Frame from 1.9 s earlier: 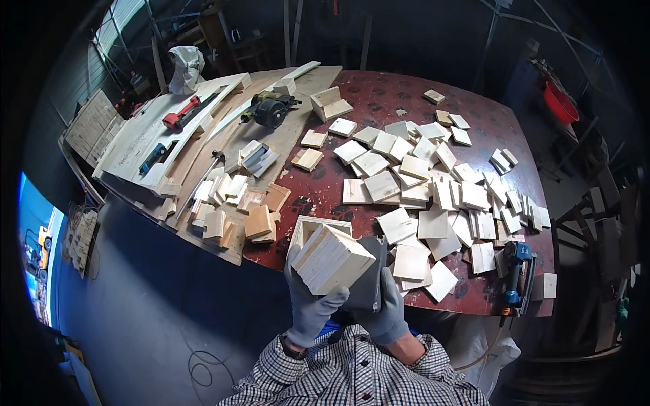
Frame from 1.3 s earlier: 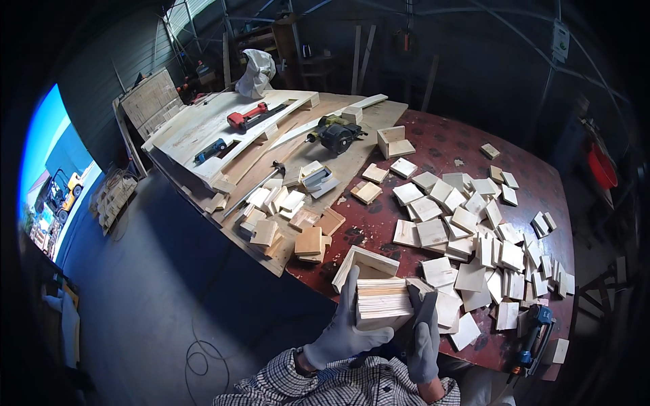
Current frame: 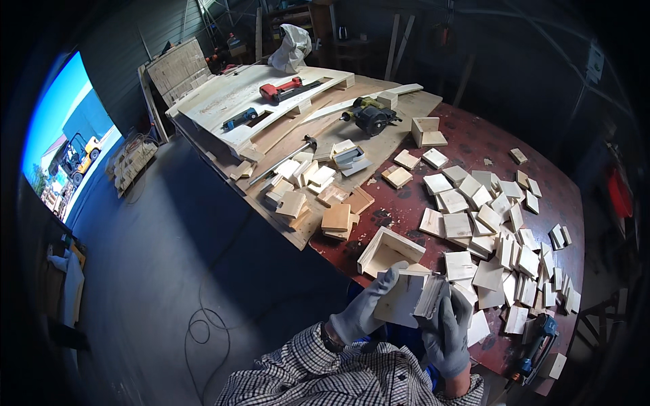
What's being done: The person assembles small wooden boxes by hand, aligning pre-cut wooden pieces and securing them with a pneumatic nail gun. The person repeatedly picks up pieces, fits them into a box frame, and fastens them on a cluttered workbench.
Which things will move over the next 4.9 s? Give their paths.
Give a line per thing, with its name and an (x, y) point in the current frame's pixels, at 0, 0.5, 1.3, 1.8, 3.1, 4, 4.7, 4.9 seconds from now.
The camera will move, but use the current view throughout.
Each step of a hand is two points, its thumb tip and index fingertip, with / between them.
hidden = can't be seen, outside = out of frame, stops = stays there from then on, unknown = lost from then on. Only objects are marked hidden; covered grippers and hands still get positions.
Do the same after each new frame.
stacked plywood block: (404, 298) (402, 298) (412, 279) (395, 275) (388, 267) (399, 275) (392, 268) (398, 271)
dark sanding block: (431, 299) (434, 292) (445, 277) (419, 278) (418, 273) (458, 257) (508, 332) (509, 329)
left hand: (390, 279)/(409, 265) (387, 275)/(403, 268) (389, 269)/(420, 269) (369, 268)/(407, 269) (365, 260)/(396, 258) (378, 275)/(397, 272) (377, 270)/(386, 266) (379, 268)/(392, 267)
right hand: (426, 331)/(442, 296) (429, 320)/(447, 284) (428, 309)/(446, 285) (410, 308)/(421, 284) (412, 301)/(441, 267) (447, 272)/(472, 252) (497, 338)/(520, 330) (496, 337)/(520, 328)

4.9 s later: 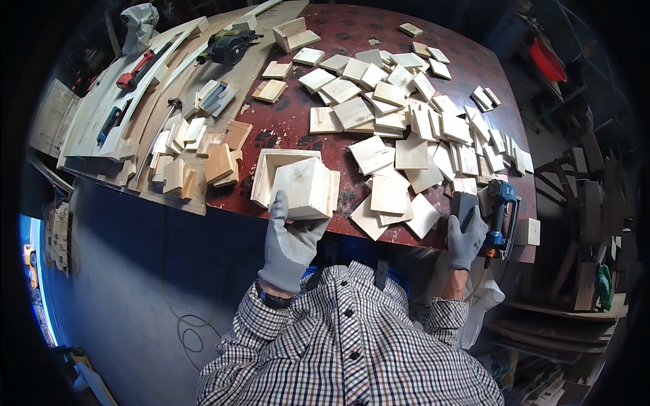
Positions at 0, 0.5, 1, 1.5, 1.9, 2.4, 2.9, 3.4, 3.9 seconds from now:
stacked plywood block: (301, 189) (309, 184) (320, 196) (308, 210) (300, 204) (294, 178) (288, 179) (267, 209) (284, 235)
dark sanding block: (464, 207) (353, 167) (358, 196) (371, 199) (349, 211) (305, 214) (299, 213) (376, 185) (471, 229)
left hand: (276, 196)/(295, 186) (281, 197)/(303, 186) (310, 223)/(294, 188) (319, 234)/(289, 186) (303, 237)/(279, 185) (258, 199)/(297, 174) (267, 203)/(295, 181) (239, 212)/(276, 188) (260, 246)/(275, 222)
right hand: (452, 219)/(476, 203) (352, 205)/(365, 161) (363, 202)/(363, 170) (380, 206)/(375, 175) (357, 207)/(356, 185) (318, 239)/(322, 202) (315, 237)/(313, 201) (373, 215)/(397, 184) (452, 222)/(478, 231)

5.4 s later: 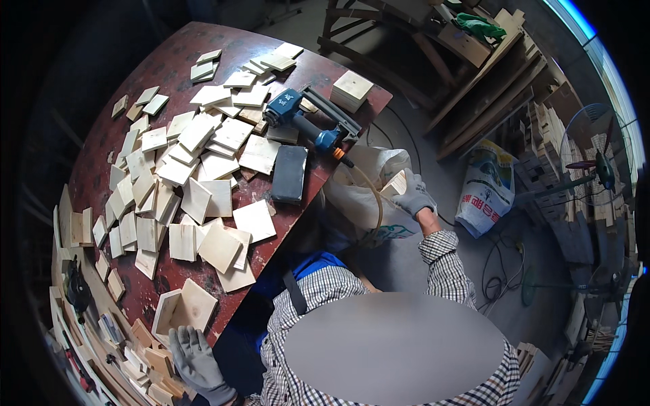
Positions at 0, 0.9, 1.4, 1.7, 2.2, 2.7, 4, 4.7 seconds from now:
three-sided wooden corner jig: (184, 311) (184, 311) (184, 311) (184, 311) (184, 311) (184, 311) (189, 315) (190, 291)
white woven sack: (368, 191) (368, 191) (368, 191) (373, 196) (388, 187) (380, 189) (356, 214) (356, 214)
left hand: (178, 350)/(172, 325) (177, 361)/(173, 338) (174, 357)/(174, 334) (182, 359)/(182, 339) (178, 354)/(178, 334) (183, 357)/(184, 339) (201, 343)/(183, 356) (223, 331)/(200, 323)
right hand: (394, 198)/(407, 169) (360, 212)/(362, 205) (363, 203)/(373, 185) (367, 247)/(377, 224) (405, 227)/(409, 227) (398, 235)/(414, 231) (242, 269)/(222, 235) (252, 248)/(233, 221)

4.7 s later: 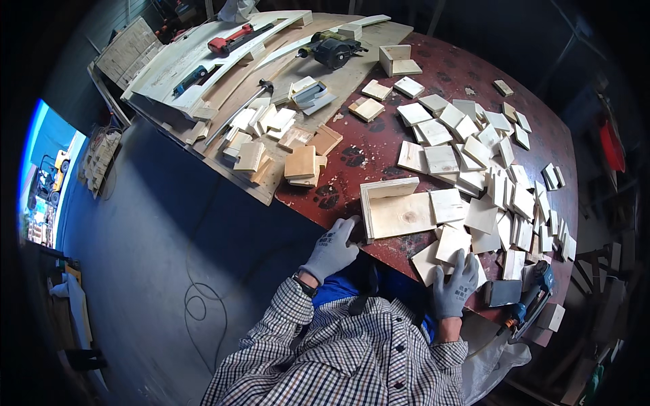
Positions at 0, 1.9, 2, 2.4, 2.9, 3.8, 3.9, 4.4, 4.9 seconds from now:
left hand: (353, 244)/(355, 217) (352, 192)/(347, 187) (352, 192)/(348, 187) (354, 192)/(349, 190) (354, 192)/(350, 190) (352, 194)/(349, 188) (345, 194)/(342, 188) stops

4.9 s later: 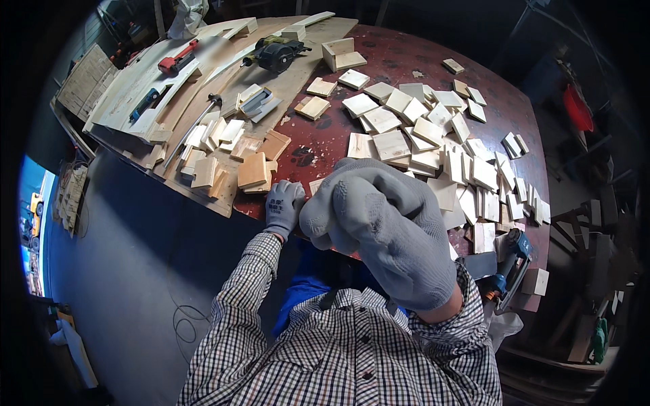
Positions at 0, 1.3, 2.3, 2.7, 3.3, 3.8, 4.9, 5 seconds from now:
right hand: (371, 203)/(314, 208) (429, 224)/(373, 200) (452, 194)/(363, 179) (444, 211)/(362, 186) (375, 251)/(347, 232) (374, 248)/(345, 236) (383, 253)/(371, 233) (398, 247)/(388, 228)

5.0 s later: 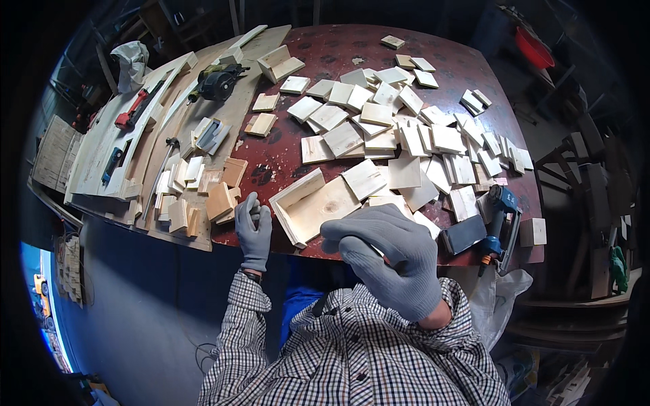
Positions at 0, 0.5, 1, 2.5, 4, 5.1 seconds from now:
square plywood piece: (390, 205) (390, 205) (390, 205) (390, 205) (386, 211) (308, 222)
left hand: (269, 208)/(257, 194) (348, 313)/(312, 211) (348, 272)/(341, 234) (253, 247)/(258, 220) (277, 269)/(239, 238) (304, 241)/(275, 210)
right hand: (342, 246)/(328, 229) (349, 251)/(344, 224) (339, 262)/(335, 237) (344, 259)/(340, 240) (371, 231)/(398, 204) (323, 229)/(313, 210)

